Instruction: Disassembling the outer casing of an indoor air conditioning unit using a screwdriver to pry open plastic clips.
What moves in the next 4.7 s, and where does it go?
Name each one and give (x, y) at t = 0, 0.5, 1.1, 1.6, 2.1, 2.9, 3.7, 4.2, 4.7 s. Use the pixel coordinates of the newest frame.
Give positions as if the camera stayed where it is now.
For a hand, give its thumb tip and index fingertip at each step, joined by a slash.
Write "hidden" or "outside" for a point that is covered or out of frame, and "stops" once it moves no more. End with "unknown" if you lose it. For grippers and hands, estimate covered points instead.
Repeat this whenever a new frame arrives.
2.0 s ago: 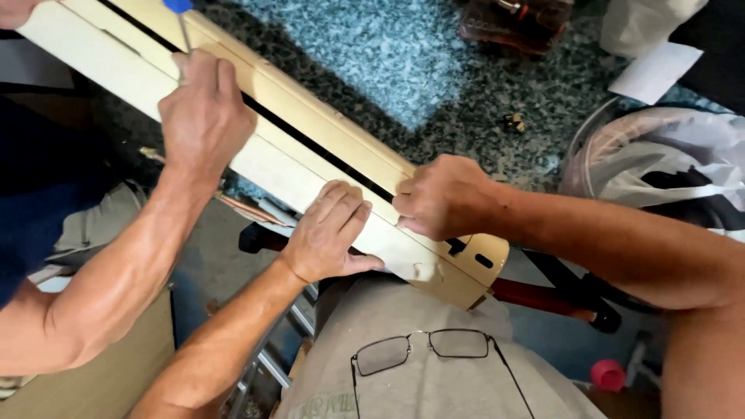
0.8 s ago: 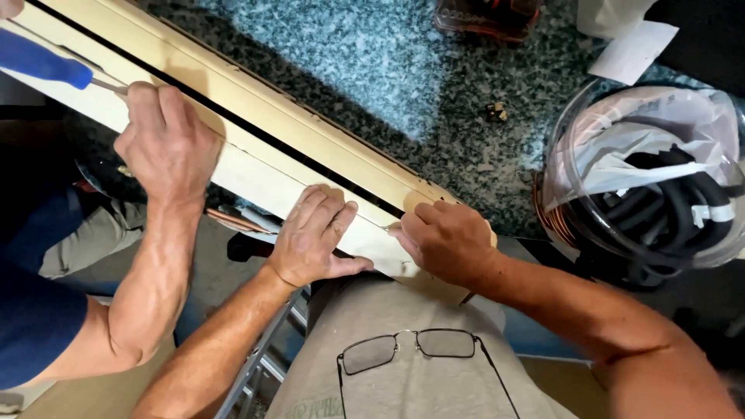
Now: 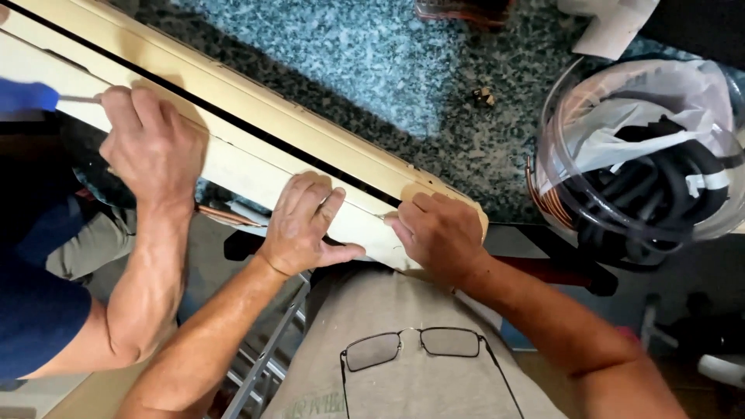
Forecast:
cream indoor air conditioner unit: (227, 134) (228, 144) (238, 150) (233, 150) (235, 152) (279, 162) (284, 158) (265, 158) (260, 176)
small silver screwdriver: (388, 215) (385, 218) (403, 228) hidden hidden hidden (486, 268) (481, 272) (476, 272)
left hand: (371, 245)/(347, 189) (369, 252)/(350, 191) (373, 254)/(355, 193) (374, 256)/(355, 193) (393, 273)/(392, 231) (414, 262)/(418, 230) (418, 269)/(422, 236) (411, 269)/(418, 244) (423, 257)/(424, 255)
right hand: (393, 218)/(410, 225) (382, 219)/(406, 216) (403, 231)/(423, 228) (413, 237)/(432, 233) (422, 240)/(437, 240) (468, 255)/(481, 256) (489, 267)/(502, 269) (492, 279)/(496, 278) (504, 286)/(498, 286)

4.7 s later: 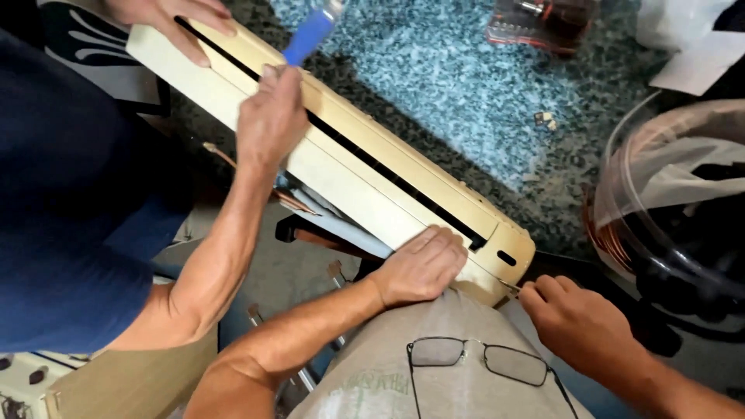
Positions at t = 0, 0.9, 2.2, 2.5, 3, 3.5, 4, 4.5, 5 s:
cream indoor air conditioner unit: (326, 154) (334, 148) (363, 156) (360, 156) (348, 157) (348, 160) (335, 165) (337, 155) (341, 155)
small silver screwdriver: (516, 289) (527, 283) (531, 285) (526, 284) (526, 285) (556, 284) (544, 271) (533, 258) (532, 255)
left hand: (462, 254)/(464, 251) (466, 254)/(467, 252) (472, 253)/(477, 243) (472, 251)/(475, 243) (465, 246)/(469, 238) (469, 249)/(475, 239) (470, 245)/(470, 234) (470, 248)/(476, 236) (466, 250)/(482, 239)
right hand: (543, 308)/(537, 307) (541, 297)/(529, 283) (553, 307)/(540, 299) (542, 318)/(536, 302) (529, 320)/(530, 299) (537, 296)/(556, 288) (512, 266)/(535, 223) (519, 262)/(541, 224) (522, 259)/(546, 224)

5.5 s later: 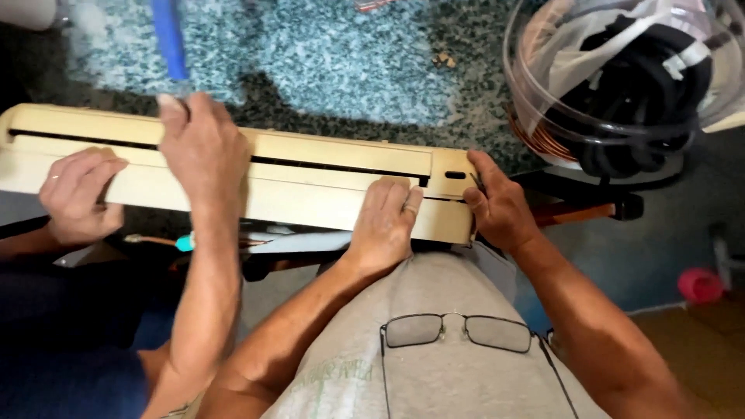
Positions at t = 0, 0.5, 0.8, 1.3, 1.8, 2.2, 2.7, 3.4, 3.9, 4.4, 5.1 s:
cream indoor air conditioner unit: (250, 177) (261, 168) (263, 163) (264, 165) (258, 174) (258, 169) (253, 164) (263, 162) (270, 175) (266, 179) (259, 175)
small silver screwdriver: (474, 182) (476, 185) (474, 187) (475, 188) (441, 179) (413, 172) (381, 178) (378, 181) (361, 185) (346, 188) (342, 187)
left hand: (412, 206)/(419, 189) (419, 219)/(425, 186) (446, 206)/(454, 188) (464, 209)/(470, 189) (459, 209)/(463, 191) (457, 213)/(459, 201) (454, 206)/(462, 191) (457, 205)/(458, 194) (452, 220)/(450, 225) (447, 213)/(450, 201) (445, 210)/(448, 197)
right hand: (467, 190)/(473, 148) (467, 192)/(473, 154) (466, 190)/(470, 151) (464, 190)/(472, 150) (465, 194)/(471, 152) (425, 174)/(436, 176) (389, 176)/(408, 174) (383, 177)/(390, 167) (366, 181)/(378, 175) (353, 179)/(368, 173) (349, 177)/(362, 171)

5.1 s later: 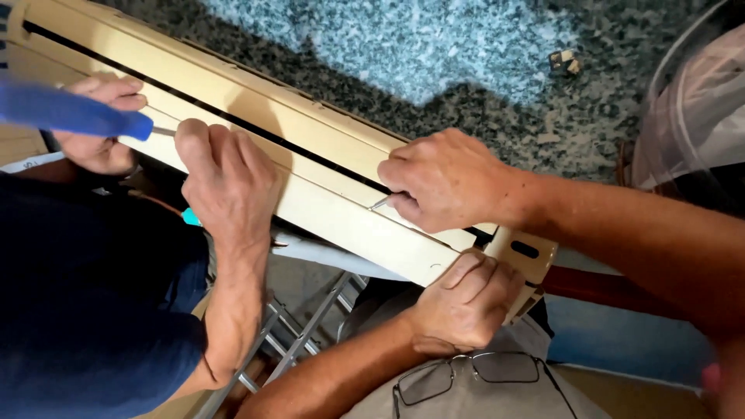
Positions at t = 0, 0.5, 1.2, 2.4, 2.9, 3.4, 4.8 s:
cream indoor air conditioner unit: (285, 165) (278, 164) (279, 164) (280, 163) (264, 165) (220, 138) (228, 128)
small silver screwdriver: (384, 203) (379, 203) (384, 190) (370, 196) (359, 202) hidden (340, 186)
left hand: (509, 294)/(518, 272) (505, 295)/(515, 274) (504, 291)/(516, 275) (505, 291)/(515, 279) (204, 160)/(208, 154) (261, 129)/(238, 107) (271, 105)/(263, 112)
right hand: (397, 192)/(417, 190) (396, 191)/(399, 187) (388, 187)/(400, 173) (376, 191)/(392, 180) (368, 203)/(383, 193) (375, 198)/(381, 189) (347, 189)/(358, 181)

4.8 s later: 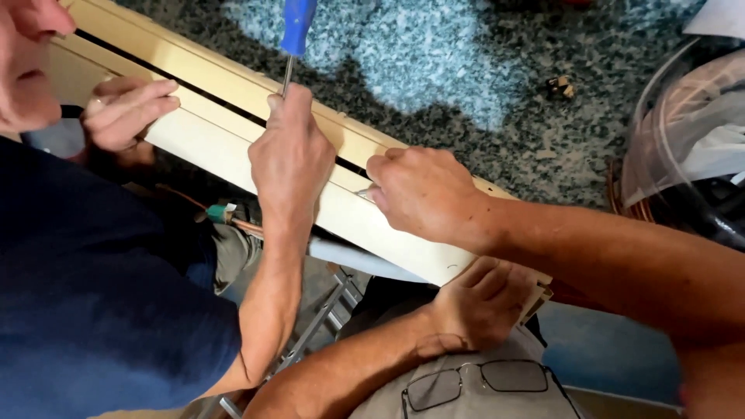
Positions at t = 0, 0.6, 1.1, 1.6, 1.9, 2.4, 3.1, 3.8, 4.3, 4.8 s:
cream indoor air conditioner unit: (262, 134) (269, 139) (278, 150) (285, 155) (303, 161) (305, 168) (291, 179) (310, 169) (324, 151) (314, 149)
small silver screwdriver: (367, 191) (360, 189) (361, 188) (363, 187) (445, 223) (465, 238) (465, 238) (462, 226) (463, 232) (468, 230)
left hand: (304, 115)/(296, 121) (290, 113)/(283, 113) (280, 118)/(280, 113) (269, 116)/(282, 104) (443, 241)/(448, 228) (518, 290)/(519, 286) (528, 303)/(520, 291) (531, 298)/(519, 311) (524, 287)/(524, 303) (526, 297)/(531, 299)
right hand: (374, 194)/(383, 187) (371, 191)/(380, 183) (368, 187)/(371, 184) (368, 191)/(387, 180) (457, 219)/(483, 227) (483, 253)/(491, 241) (494, 250)/(503, 252) (481, 266)/(484, 255) (477, 254)/(469, 246) (482, 241)/(486, 241)

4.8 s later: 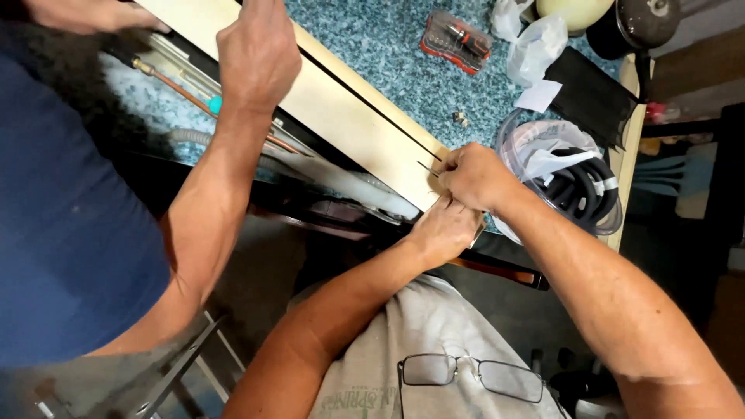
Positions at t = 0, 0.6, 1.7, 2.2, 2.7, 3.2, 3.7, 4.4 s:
cream indoor air conditioner unit: (314, 87) (306, 82) (306, 91) (324, 103) (299, 103) (279, 63) (282, 85) (259, 84)
small silver screwdriver: (433, 171) (428, 169) (467, 185) (464, 180) hidden hidden hidden hidden
left hand: (475, 216)/(476, 220) (475, 217)/(475, 221) (432, 227)/(443, 208) (360, 189)/(361, 160) (182, 57)/(121, 13) outside outside outside
right hand: (445, 176)/(444, 181) (439, 188)/(440, 184) (474, 188)/(470, 165) (449, 167)/(448, 139) (393, 167)/(396, 136) (365, 143)/(373, 118) (379, 166)/(374, 133) outside

